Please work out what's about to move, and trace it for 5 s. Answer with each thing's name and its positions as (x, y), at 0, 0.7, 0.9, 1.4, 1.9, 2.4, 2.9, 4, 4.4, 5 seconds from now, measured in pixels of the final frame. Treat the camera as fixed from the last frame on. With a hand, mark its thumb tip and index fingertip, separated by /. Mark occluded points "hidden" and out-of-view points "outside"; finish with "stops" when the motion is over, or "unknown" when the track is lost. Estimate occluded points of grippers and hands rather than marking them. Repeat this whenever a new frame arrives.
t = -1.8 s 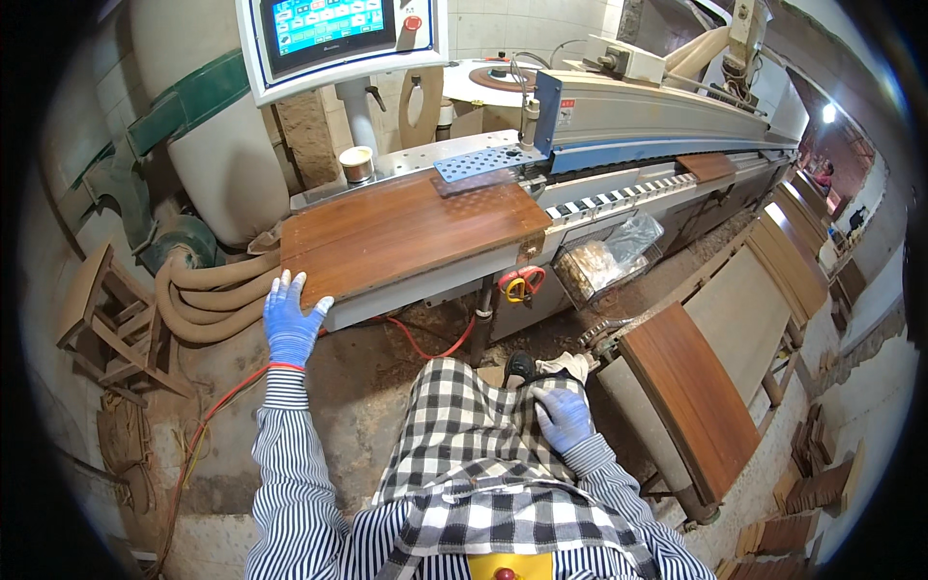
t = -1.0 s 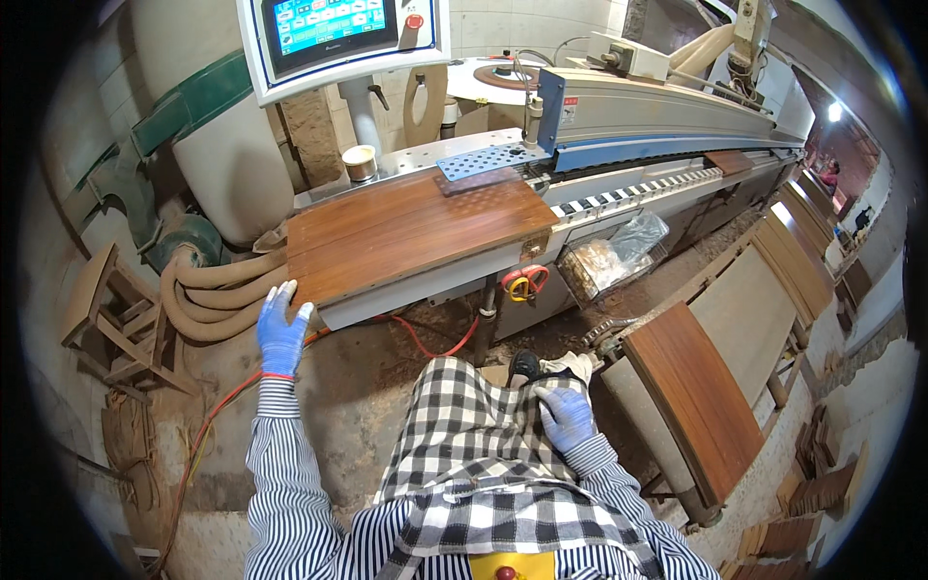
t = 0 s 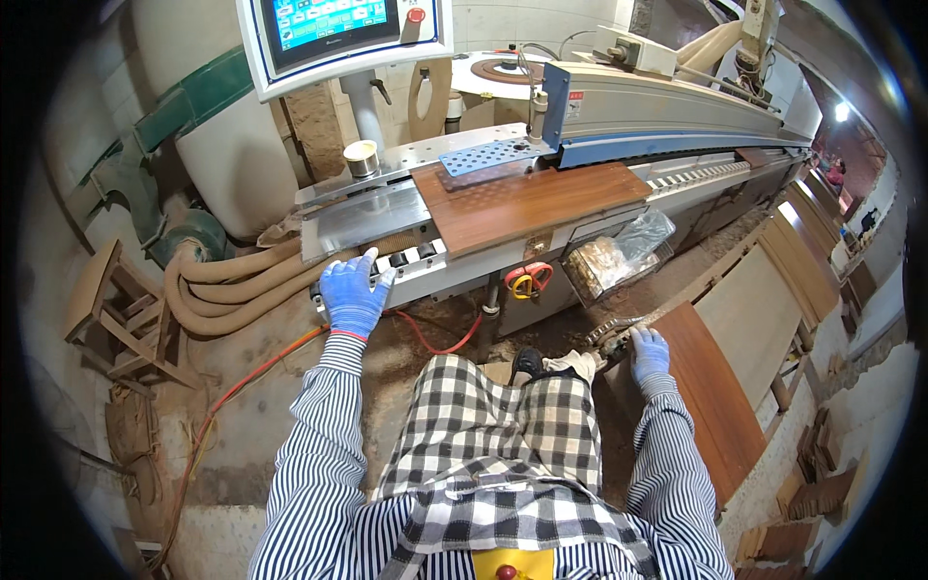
reddish-brown wooden panel: (706, 394) (702, 398) (695, 403) (683, 408) (542, 309) (385, 250) (389, 234) (408, 239) (458, 221) (707, 166)
left hand: (388, 274)/(372, 251) (384, 272)/(370, 251) (384, 272)/(370, 251) (385, 279)/(369, 250) (444, 374)/(419, 317) (343, 321)/(311, 291) (341, 293)/(310, 266) (311, 302)/(287, 276) (372, 281)/(342, 249) (387, 277)/(376, 251)
right hand: (635, 350)/(633, 328) (692, 434)/(672, 435) (682, 438)/(666, 438) (687, 456)/(680, 448) (598, 363)/(591, 361) (509, 300)/(493, 285) (565, 392)/(571, 382) (538, 414)/(541, 391) (568, 395)/(572, 373) (629, 360)/(626, 341)

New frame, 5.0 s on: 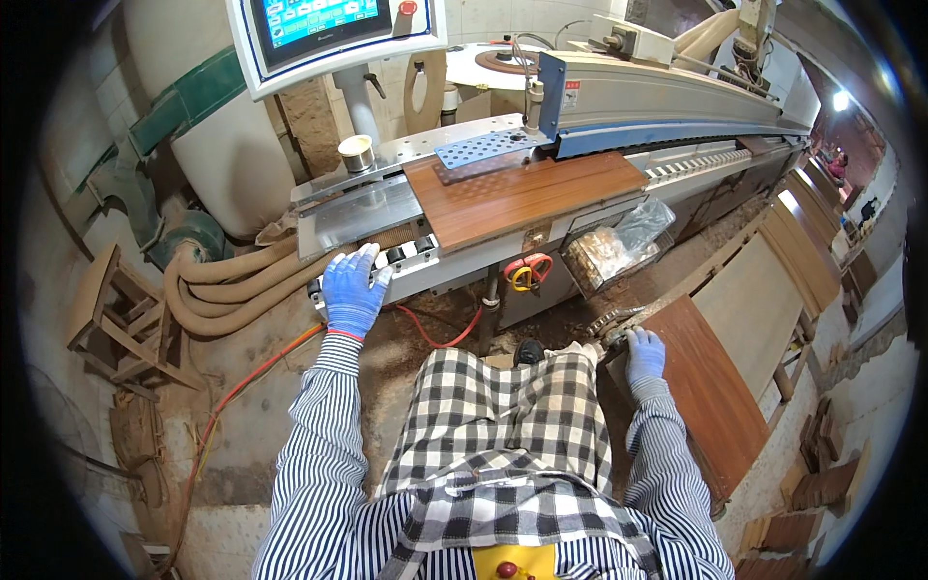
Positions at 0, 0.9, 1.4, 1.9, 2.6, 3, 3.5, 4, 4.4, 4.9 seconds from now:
reddish-brown wooden panel: (706, 389) (682, 400) (668, 381) (489, 304) (379, 228) (389, 232) (392, 235) (407, 232) (452, 214) (675, 155)
left hand: (385, 272)/(374, 246) (385, 271)/(373, 249) (396, 285)/(376, 251) (429, 366)/(403, 314) (341, 287)/(312, 262) (315, 301)/(289, 275) (305, 302)/(286, 278) (328, 292)/(304, 264) (372, 277)/(347, 245) (386, 270)/(373, 248)
right hand: (631, 351)/(628, 332) (677, 431)/(660, 425) (691, 441)/(685, 434) (573, 336)/(565, 340) (556, 371)/(550, 357) (549, 402)/(545, 385) (548, 403)/(545, 386) (597, 377)/(595, 364) (631, 357)/(639, 334) (633, 353)/(631, 338)

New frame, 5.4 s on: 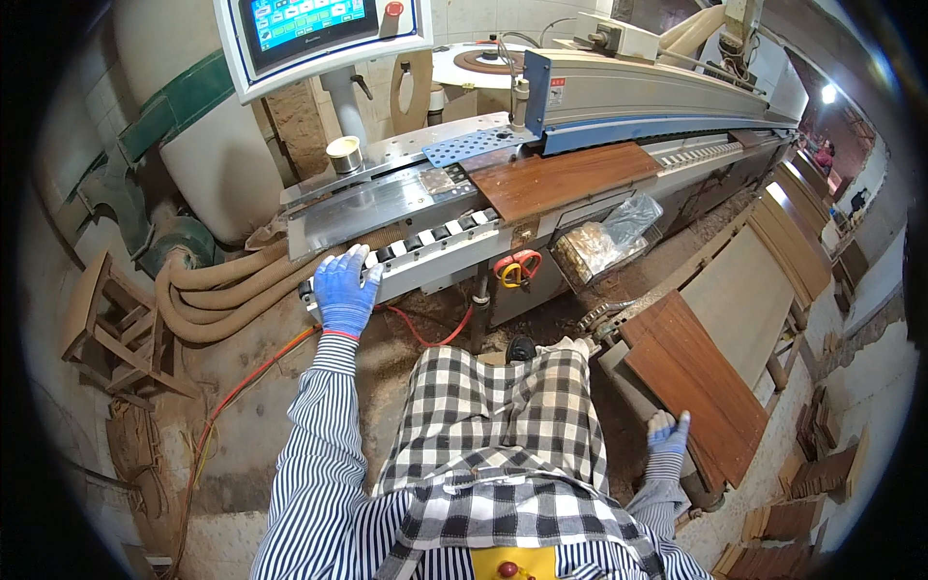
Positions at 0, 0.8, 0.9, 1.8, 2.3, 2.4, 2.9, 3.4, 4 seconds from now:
reddish-brown wooden panel: (696, 384) (682, 393) (684, 391) (419, 267) (385, 266) (384, 266) (389, 222) (406, 220) (468, 200)
left hand: (379, 266)/(369, 246) (378, 270)/(367, 246) (380, 271)/(369, 247) (365, 344)/(336, 305) (326, 338)/(305, 319) (323, 341)/(301, 323) (325, 294)/(298, 274) (302, 300)/(287, 280) (367, 275)/(341, 250)
right hand: (687, 414)/(669, 416) (699, 440)/(690, 434) (703, 441)/(697, 433) (510, 283)/(504, 283) (506, 271)/(502, 269) (503, 269)/(500, 268) (529, 272)/(513, 266) (639, 384)/(632, 378) (627, 358)/(633, 339)

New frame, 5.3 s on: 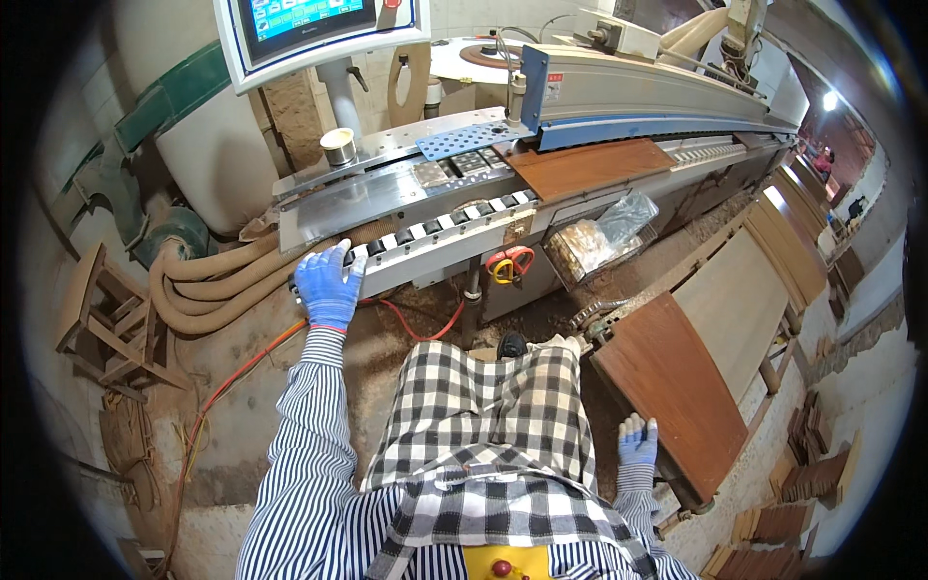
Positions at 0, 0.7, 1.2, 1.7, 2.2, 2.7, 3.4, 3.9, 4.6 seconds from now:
reddish-brown wooden panel: (671, 394) (655, 364) (459, 271) (380, 219) (389, 218) (393, 216) (429, 205) (656, 152) (656, 152)
left hand: (361, 259)/(344, 243) (371, 282)/(348, 247) (377, 360)/(343, 314) (317, 294)/(289, 266) (298, 293)/(275, 269) (289, 295)/(274, 272) (327, 281)/(300, 253) (358, 265)/(341, 241) (351, 256)/(338, 238)
right hand: (660, 422)/(643, 420) (684, 429)/(676, 419) (531, 306)/(522, 306) (530, 304)/(511, 289) (541, 376)/(536, 363) (537, 379)/(533, 365) (616, 358)/(622, 343) (601, 356)/(600, 336) (667, 420)/(651, 419)

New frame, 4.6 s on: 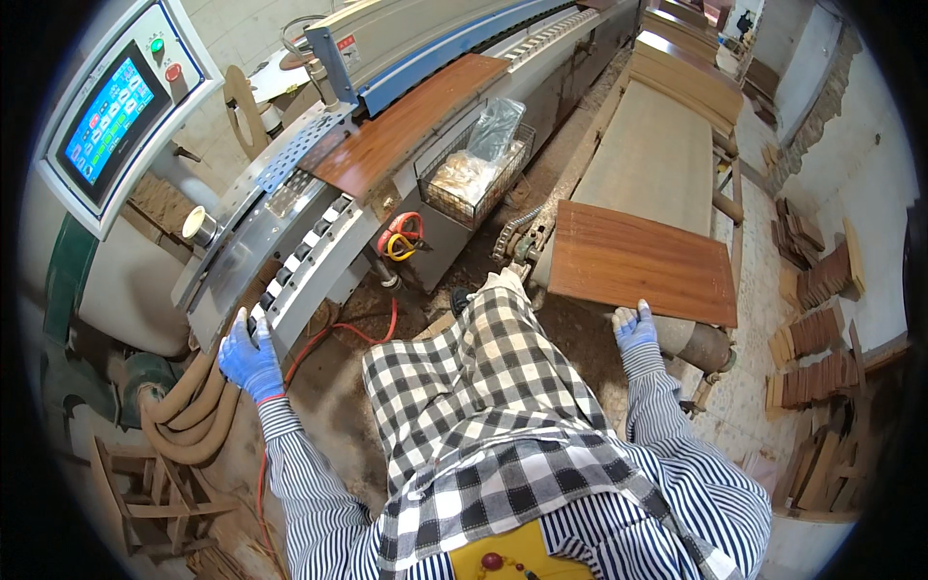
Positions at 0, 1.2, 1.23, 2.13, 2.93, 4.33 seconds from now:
reddish-brown wooden panel: (642, 264) (353, 281) (343, 284) (279, 256) (265, 255) (302, 235)
left hand: (260, 321)/(241, 311) (343, 405)/(290, 377) (332, 408)/(280, 385) (237, 373)/(204, 363) (207, 401)/(185, 390) (236, 371)/(206, 357)
right hand: (644, 298)/(628, 303) (420, 296)/(413, 303) (399, 298)/(394, 305) (549, 312)/(547, 316) (528, 302)/(513, 314) (525, 291)/(532, 301)

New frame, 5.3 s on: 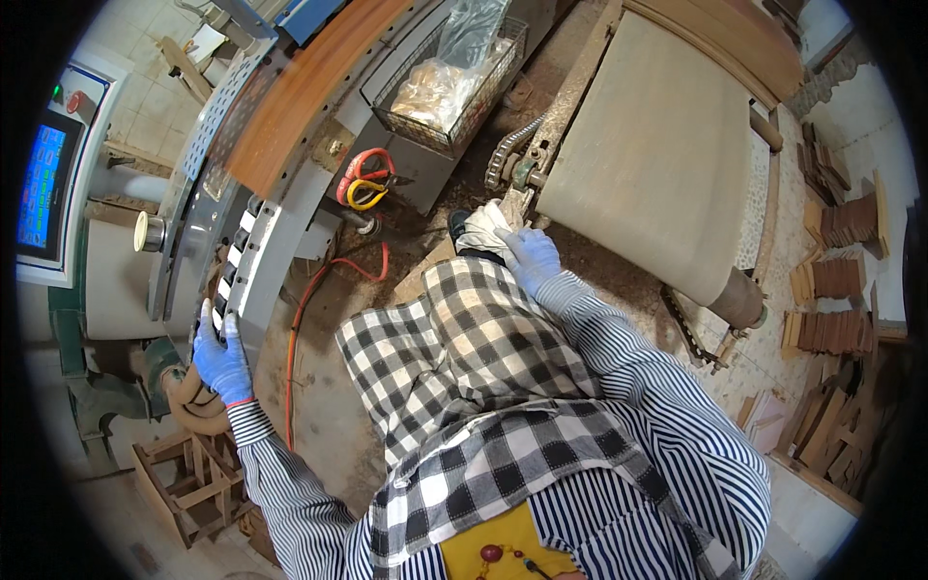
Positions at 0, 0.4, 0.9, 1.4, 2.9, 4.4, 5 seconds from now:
orange-brown wooden panel: hidden hidden (735, 28) (735, 28) (735, 28) (735, 28) (721, 132)
left hand: (229, 313)/(204, 299) (225, 319)/(200, 305) (217, 345)/(192, 326) (218, 345)/(194, 332) (211, 347)/(190, 338) (236, 322)/(204, 316) (240, 322)/(207, 319)
right hand: (512, 256)/(503, 228) (526, 237)/(520, 233) (520, 225)/(524, 228) (522, 224)/(525, 228) (514, 220)/(516, 225) (569, 119)/(549, 89) (743, 193)/(726, 199)

